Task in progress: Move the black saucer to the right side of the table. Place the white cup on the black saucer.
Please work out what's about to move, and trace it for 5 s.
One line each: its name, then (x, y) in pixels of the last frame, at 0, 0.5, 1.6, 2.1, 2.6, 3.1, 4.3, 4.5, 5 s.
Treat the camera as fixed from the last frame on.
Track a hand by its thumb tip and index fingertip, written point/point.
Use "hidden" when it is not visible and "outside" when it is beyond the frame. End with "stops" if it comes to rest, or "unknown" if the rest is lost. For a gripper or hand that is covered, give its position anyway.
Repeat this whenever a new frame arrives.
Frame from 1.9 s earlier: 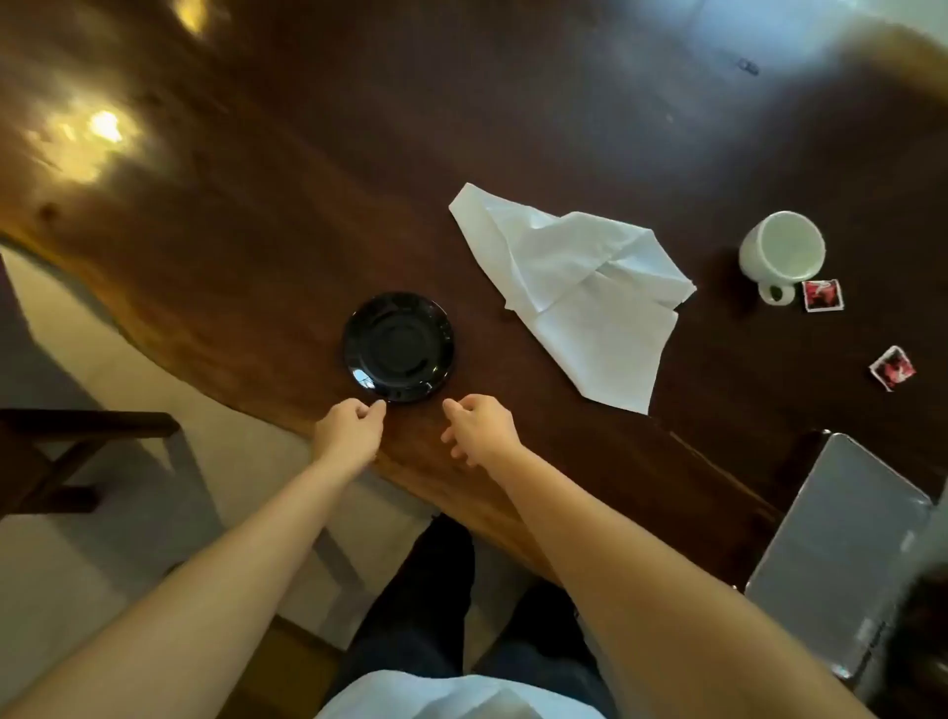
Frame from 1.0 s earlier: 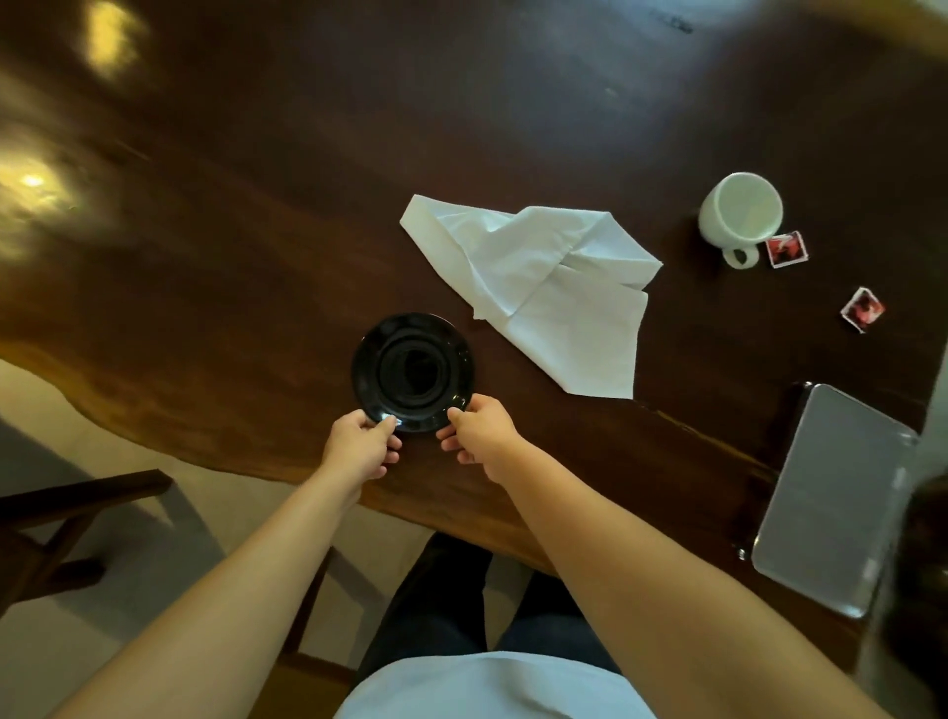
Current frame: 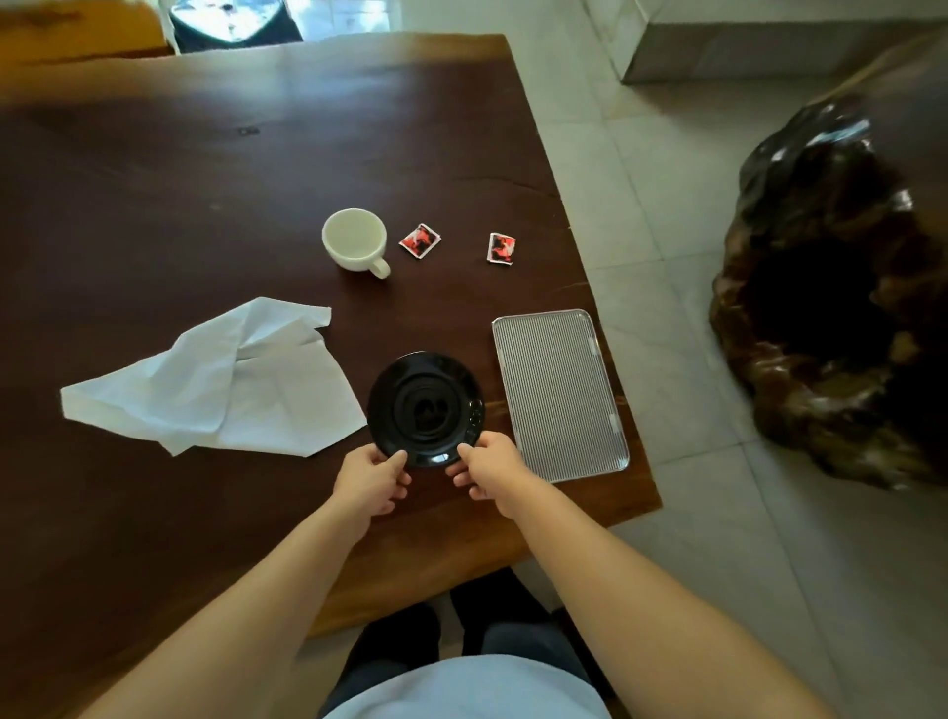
black saucer: (425, 409) (447, 418) (456, 413) stops
white cup: (355, 240) (355, 240) (355, 240) (355, 240) (355, 240) (355, 240) (353, 239) (355, 245) (387, 263)
left hand: (401, 449)/(404, 458) (424, 454)/(425, 468) (436, 446)/(436, 459) (437, 443)/(437, 458) (414, 399)/(414, 412) (354, 315)/(356, 317) (359, 272)/(321, 229) (363, 279)/(328, 234) (401, 300)/(362, 247)
right hand: (462, 444)/(455, 448) (482, 447)/(477, 454) (488, 444)/(494, 444) (493, 442)/(492, 454) (487, 376)/(480, 382) (435, 293)/(430, 291) (376, 260)/(366, 218) (371, 271)/(365, 230) (398, 297)/(406, 248)

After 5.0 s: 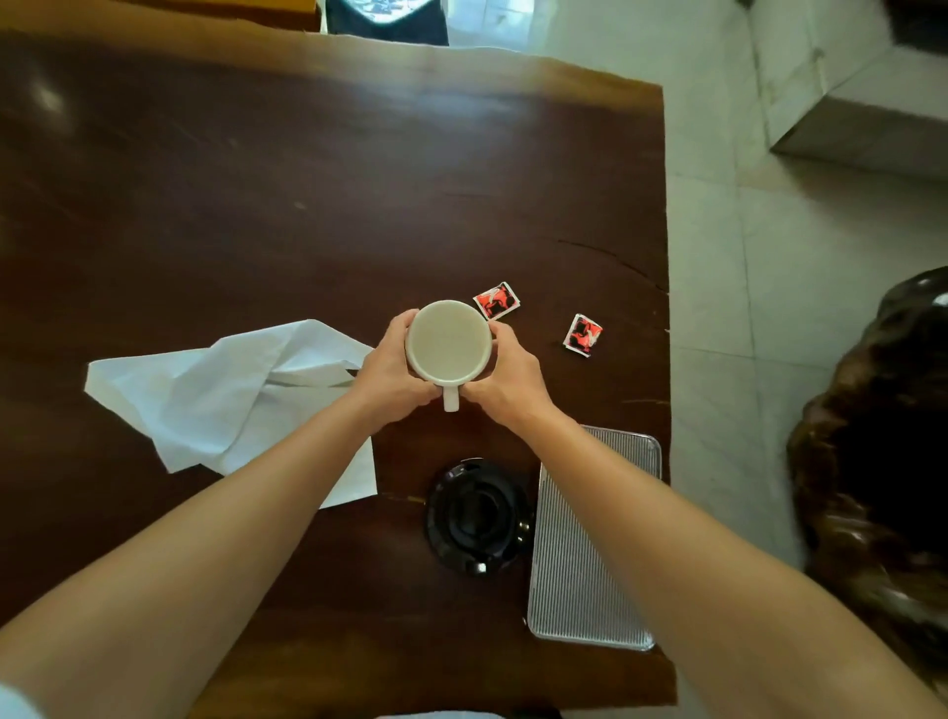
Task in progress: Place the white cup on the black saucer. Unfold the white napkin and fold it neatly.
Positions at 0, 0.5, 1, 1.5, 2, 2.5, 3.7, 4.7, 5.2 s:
white cup: (449, 344) (485, 440) (496, 511) (485, 530) (480, 527) stops
left hand: (451, 393)/(428, 315) (488, 491)/(460, 401) (495, 555)/(481, 471) (486, 570)/(467, 487) (481, 566)/(462, 487) (478, 559)/(459, 480) (416, 538)/(415, 522) (205, 473)/(215, 448) (192, 443)/(202, 442)
right hand: (449, 384)/(476, 327) (481, 484)/(514, 420) (492, 552)/(524, 498) (475, 572)/(513, 521) (476, 569)/(511, 521) (475, 562)/(511, 513) (534, 517)/(534, 480) (337, 494)/(355, 467) (346, 495)/(371, 463)

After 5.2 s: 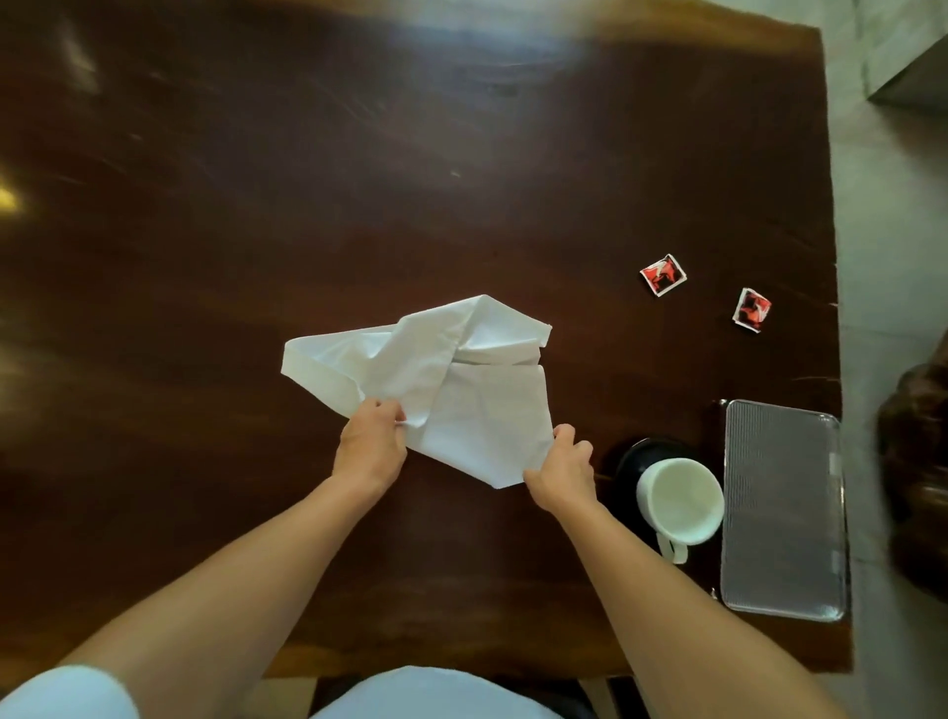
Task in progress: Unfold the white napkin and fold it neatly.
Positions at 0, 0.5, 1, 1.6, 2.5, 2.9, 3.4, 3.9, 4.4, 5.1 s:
white cloth napkin: (437, 381) (474, 425) (503, 518) (502, 412) (470, 458) (472, 518) (454, 480) stops
left hand: (394, 420)/(398, 419) (506, 456)/(502, 444) (423, 461)/(443, 440) (226, 116)/(260, 75) (283, 577)/(311, 541) (280, 510)/(295, 525) (289, 447)/(307, 457) (301, 416)/(309, 443) (302, 418)/(307, 440) (312, 551)/(303, 546)
right hand: (535, 471)/(553, 440) (498, 447)/(487, 414) (556, 468)/(554, 476) (843, 299)/(779, 275) (660, 517)/(624, 505) (632, 461)/(623, 465) (581, 399)/(578, 397) (577, 384)/(574, 395) (569, 380)/(579, 388) (574, 464)/(600, 416)

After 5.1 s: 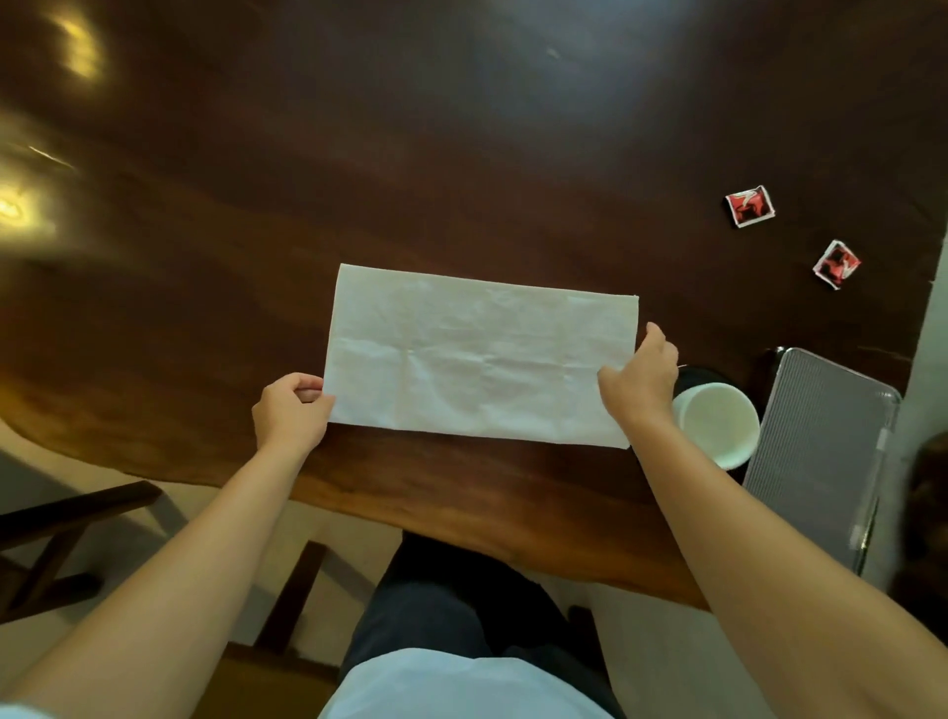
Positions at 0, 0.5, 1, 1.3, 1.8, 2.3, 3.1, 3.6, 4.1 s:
white cloth napkin: (481, 357) (461, 359) (461, 359) (461, 359) (461, 359) (461, 359) (461, 359) (458, 367) (457, 370)
left hand: (330, 391)/(322, 385) (345, 391)/(333, 355) (392, 360)/(380, 314) (378, 354)/(367, 308) (380, 357)/(363, 307) (388, 344)/(383, 294) (413, 389)/(404, 335) (435, 490)/(440, 432) (429, 499)/(436, 434)
right hand: (607, 370)/(647, 330) (502, 418)/(516, 372) (404, 368)/(422, 326) (489, 400)/(521, 358) (556, 393)/(603, 368) (532, 332)/(560, 297) (568, 407)/(621, 411) (596, 451)/(638, 454) (575, 453)/(592, 456)

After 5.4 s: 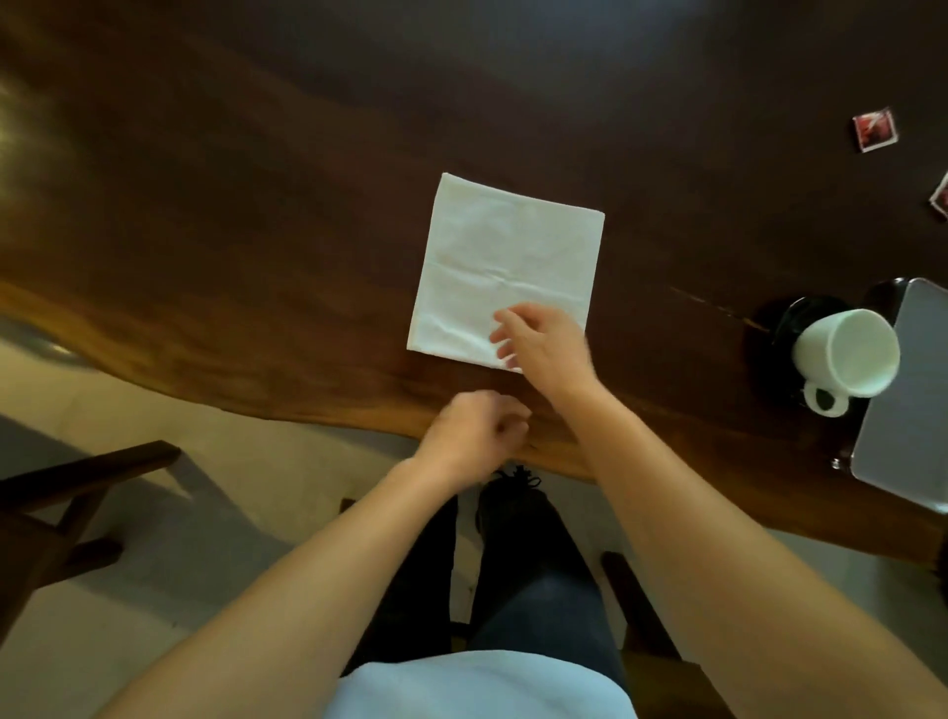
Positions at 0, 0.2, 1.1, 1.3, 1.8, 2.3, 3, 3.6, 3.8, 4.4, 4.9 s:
left hand: (519, 420)/(524, 414) (420, 335)/(411, 332) (422, 333)/(411, 326) (453, 305)/(442, 278) (484, 292)/(467, 237) (485, 292)/(453, 230) (487, 292)/(453, 232) (501, 270)/(476, 216) (526, 248)/(517, 200) (502, 236)/(474, 179) (455, 212)/(462, 186)
right hand: (503, 311)/(490, 323) (584, 354)/(580, 345) (582, 390)/(577, 378) (584, 325)/(580, 313) (491, 314)/(521, 266) (545, 310)/(584, 265) (553, 223)/(590, 191) (522, 262)/(571, 219) (527, 259)/(571, 221) (520, 261)/(570, 218) (583, 227)/(570, 190)

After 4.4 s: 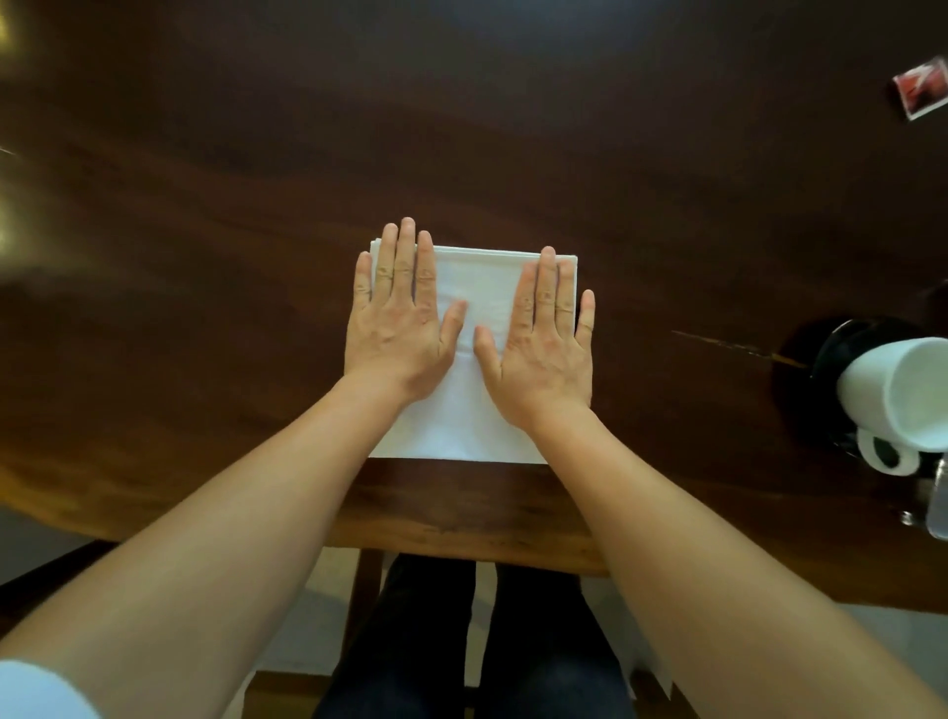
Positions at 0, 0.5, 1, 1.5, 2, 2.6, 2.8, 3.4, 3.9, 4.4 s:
white cloth napkin: (468, 353) (471, 356) (505, 317) (511, 341) (511, 346) (511, 346) (511, 346) (495, 382) (500, 403) (501, 404)
left hand: (458, 300)/(417, 235) (400, 277)/(405, 244) (425, 215)/(445, 212) (409, 366)/(433, 357) (497, 315)/(490, 263) (473, 320)/(466, 263) (475, 324)/(463, 263) (460, 428)/(426, 358) (484, 533)/(475, 450) (482, 540)/(478, 453)
right hand: (484, 325)/(538, 264) (554, 275)/(534, 230) (614, 235)/(599, 237) (604, 390)/(591, 382) (522, 337)/(527, 288) (556, 354)/(597, 303) (557, 356)/(594, 302) (574, 355)/(610, 296) (584, 347)/(600, 315) (589, 357)/(609, 327)

